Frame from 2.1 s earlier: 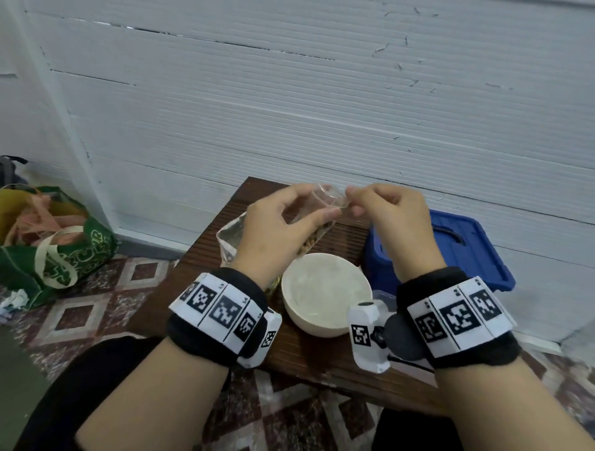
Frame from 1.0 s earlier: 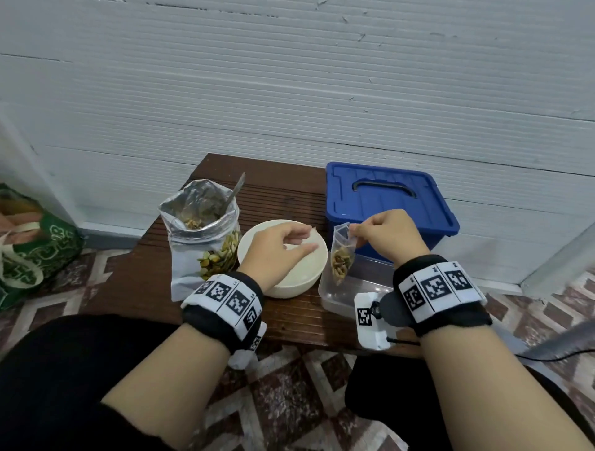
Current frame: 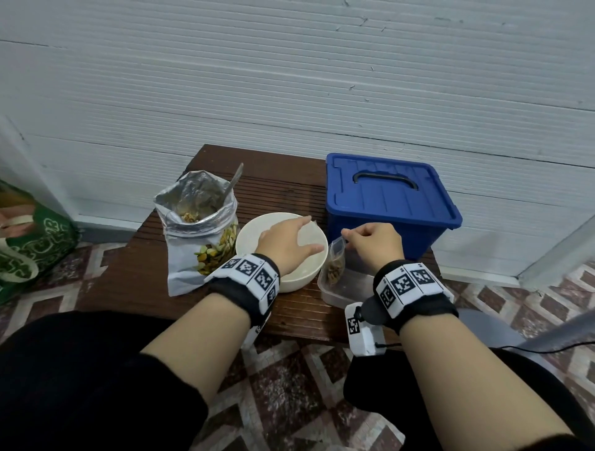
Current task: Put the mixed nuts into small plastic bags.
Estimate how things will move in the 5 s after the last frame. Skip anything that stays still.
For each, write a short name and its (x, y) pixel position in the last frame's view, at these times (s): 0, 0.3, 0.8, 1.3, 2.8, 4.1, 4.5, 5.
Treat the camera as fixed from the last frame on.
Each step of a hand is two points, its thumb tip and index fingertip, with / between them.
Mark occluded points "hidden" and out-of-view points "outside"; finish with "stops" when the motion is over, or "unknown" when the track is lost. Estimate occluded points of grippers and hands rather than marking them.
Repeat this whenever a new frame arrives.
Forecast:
small clear plastic bag: hidden hidden (298, 211) (309, 221) (308, 220) (151, 168) (161, 177) (163, 172)
long metal spoon: (232, 184) (232, 184) (232, 184) (232, 184) (232, 184) (216, 184) (215, 189) (232, 187)
left hand: (323, 245)/(308, 215) (325, 236)/(314, 213) (287, 192)/(286, 179) (286, 204)/(285, 200) (335, 230)/(327, 209) (181, 177)/(160, 160) (192, 186)/(171, 167) (194, 183)/(173, 161)
right hand: (344, 230)/(344, 240) (345, 229)/(347, 238) (321, 210)/(318, 222) (328, 214)/(329, 220) (329, 216)/(330, 221) (229, 160)/(224, 165) (222, 173)/(220, 183) (265, 156)/(250, 166)

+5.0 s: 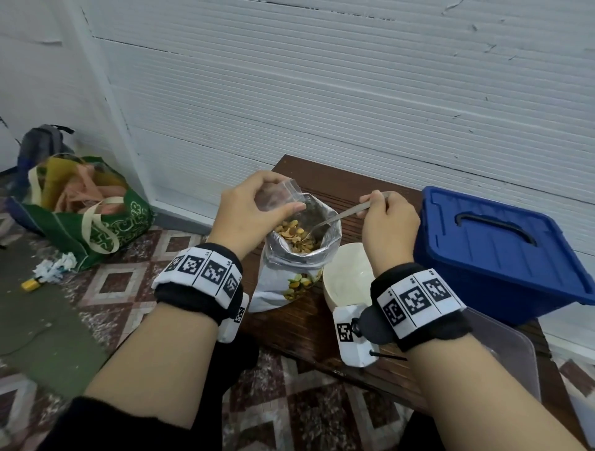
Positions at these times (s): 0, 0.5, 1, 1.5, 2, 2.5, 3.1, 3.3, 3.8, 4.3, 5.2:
small clear plastic bag: (278, 195) (270, 200) (293, 208) (271, 193) (282, 204) (276, 200) (283, 205) (280, 203) (293, 208) (276, 193) (277, 200)
long metal spoon: (337, 218) (361, 196) (343, 185) (357, 185) (325, 222) (342, 220) (364, 195) (365, 196) (352, 189) (353, 159) (332, 220)
left hand: (306, 210)/(290, 185) (297, 221)/(287, 187) (322, 233)/(312, 196) (295, 206)/(283, 190) (303, 220)/(294, 199) (302, 216)/(290, 195) (308, 226)/(297, 190) (304, 222)/(293, 188) (314, 232)/(306, 198) (302, 204)/(290, 192) (302, 211)/(288, 193)
right hand: (381, 192)/(361, 199) (427, 172)/(400, 177) (387, 155)/(365, 162) (412, 148)/(389, 157) (344, 199)/(333, 211) (392, 192)/(370, 201) (429, 164)/(401, 172) (430, 168)/(402, 179) (411, 156)/(383, 163) (416, 127)/(390, 135) (350, 196)/(338, 210)

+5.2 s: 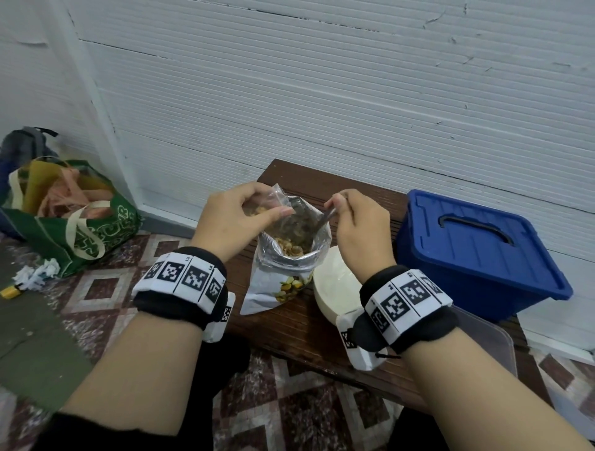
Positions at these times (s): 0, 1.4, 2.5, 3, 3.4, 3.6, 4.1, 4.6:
small clear plastic bag: (268, 202) (273, 209) (269, 191) (260, 186) (273, 184) (291, 188) (395, 211) (467, 288)
long metal spoon: (322, 221) (349, 192) (348, 163) (320, 222) (314, 228) (315, 229) (320, 227) (324, 225)
left hand: (293, 213)/(279, 195) (297, 230)/(287, 199) (291, 197)/(279, 191) (287, 187)/(275, 177) (296, 188)/(277, 171) (312, 195)/(296, 174) (404, 219)/(395, 195) (454, 309)/(453, 257)
right hand: (339, 198)/(327, 211) (406, 159)/(381, 169) (409, 134)/(386, 142) (344, 201)/(336, 207) (330, 214)/(327, 220) (336, 213)/(335, 219) (419, 187)/(402, 210) (463, 252)/(460, 273)

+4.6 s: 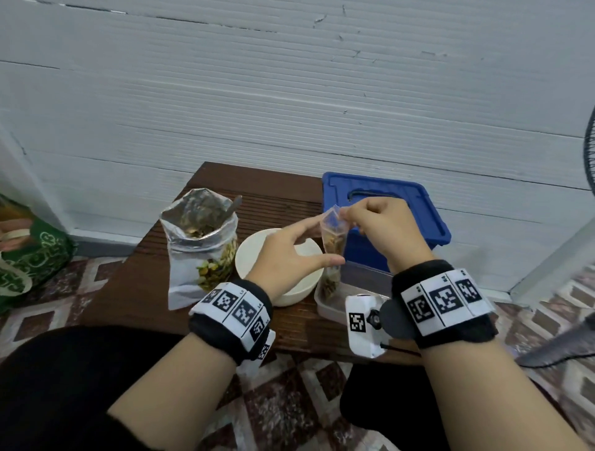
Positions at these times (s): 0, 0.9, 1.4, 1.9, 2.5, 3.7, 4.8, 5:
small clear plastic bag: (334, 237) (356, 276) (348, 281) stops
small clear plastic bag: hidden hidden hidden hidden (308, 225) (313, 242) (238, 174) (169, 149)
left hand: (341, 260)/(335, 217) (294, 243)/(292, 228) (300, 269)/(290, 248) (292, 258)/(294, 260) (291, 217)/(295, 224) (339, 263)/(327, 232) (262, 184)/(247, 152) (192, 149)/(176, 123)
right hand: (343, 211)/(343, 229) (361, 248)/(367, 258) (352, 248)/(356, 260) (350, 240)/(352, 248) (326, 245)/(324, 238) (335, 238)/(339, 219) (312, 206)/(310, 211) (269, 193)/(272, 196)

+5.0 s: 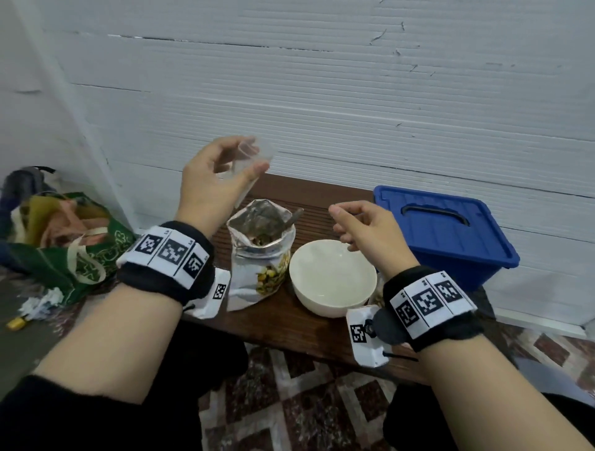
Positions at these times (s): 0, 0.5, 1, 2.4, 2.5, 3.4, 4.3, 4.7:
small clear plastic bag: (247, 166) (239, 196) (241, 200) (248, 210) (250, 209) (232, 194) (240, 205) (235, 203)
long metal spoon: (289, 221) (280, 217) (284, 223) (302, 189) (302, 189) (306, 181) (292, 223) (310, 207)
left hand: (267, 165)/(255, 143) (257, 203)/(247, 184) (258, 206)/(250, 189) (268, 224)/(265, 197) (270, 223)/(267, 198) (254, 206)/(240, 187) (260, 218)/(250, 196) (254, 216)/(247, 197)
right hand: (331, 207)/(332, 209) (288, 206)/(282, 212) (302, 194)/(290, 211) (333, 154)/(315, 171) (332, 154)/(314, 170) (338, 144)/(323, 158) (322, 191)/(304, 207) (350, 172)/(330, 188)

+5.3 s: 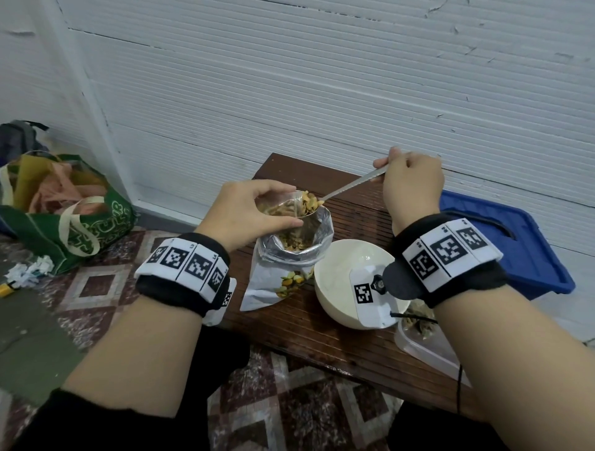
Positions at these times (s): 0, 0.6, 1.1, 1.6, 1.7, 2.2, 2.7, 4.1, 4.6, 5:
small clear plastic bag: (281, 206) (282, 192) (269, 189) (269, 192) (269, 192) (267, 188) (272, 196) (272, 172) (288, 173) (364, 193)
long metal spoon: (347, 187) (340, 163) (325, 205) (325, 218) (325, 221) (346, 206) (357, 176) (326, 214) (326, 214) hidden
left hand: (303, 227)/(296, 191) (305, 207)/(292, 185) (293, 201)/(284, 188) (294, 204)/(284, 190) (294, 203)/(284, 189) (290, 200)/(281, 186) (299, 215)/(286, 187) (289, 170)/(289, 168) (299, 171)/(302, 169) (384, 183)/(391, 175)
right hand: (399, 147)/(372, 165) (386, 124)/(363, 143) (345, 167)/(333, 185) (348, 185)/(331, 206) (358, 184)/(339, 202) (399, 170)/(375, 185) (418, 132)/(390, 152) (349, 178)/(340, 198) (345, 177)/(342, 191) (393, 162)/(388, 188)

